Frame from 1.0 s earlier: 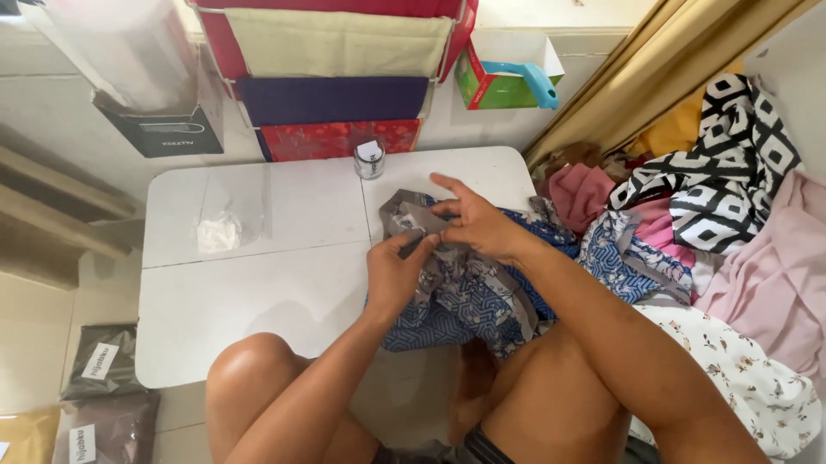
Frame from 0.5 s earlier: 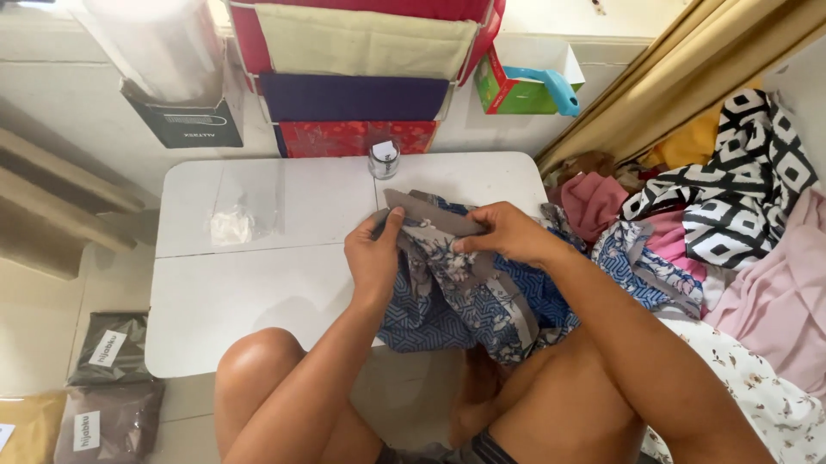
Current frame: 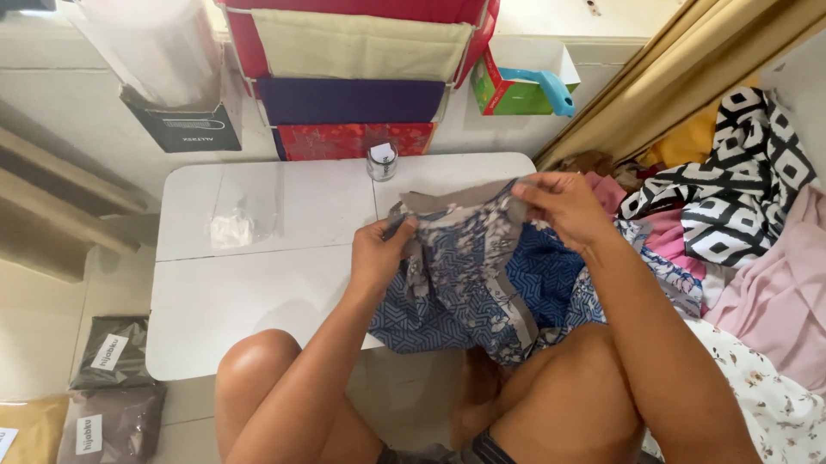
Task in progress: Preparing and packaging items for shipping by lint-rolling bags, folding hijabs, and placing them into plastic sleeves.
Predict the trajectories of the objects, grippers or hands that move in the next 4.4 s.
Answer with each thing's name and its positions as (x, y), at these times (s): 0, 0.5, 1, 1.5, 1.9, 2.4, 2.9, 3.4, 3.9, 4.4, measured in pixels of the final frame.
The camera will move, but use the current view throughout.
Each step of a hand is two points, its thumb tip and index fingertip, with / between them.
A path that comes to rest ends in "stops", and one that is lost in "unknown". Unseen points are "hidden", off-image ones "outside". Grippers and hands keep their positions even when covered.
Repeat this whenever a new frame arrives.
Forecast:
blue floral patterned hijab with grey border: (480, 277) (474, 281) (482, 292) (478, 291) (480, 294) (477, 299) (480, 301) (480, 304) (478, 288) (465, 303)
left hand: (413, 219)/(414, 228) (431, 241)/(420, 232) (424, 245)/(416, 229) (434, 255)/(420, 222) (406, 241)/(413, 217) (413, 237)/(408, 226) (408, 230)/(412, 230) (415, 242)/(411, 235) (388, 302)/(398, 291) (340, 393)/(357, 385)
right hand: (519, 186)/(518, 181) (476, 219)/(479, 207) (431, 232)/(428, 223) (426, 235)/(420, 227) (426, 242)/(416, 233) (430, 256)/(422, 248) (419, 254)/(430, 248) (425, 265)/(427, 254) (433, 257)/(418, 236) (427, 303)/(415, 292)

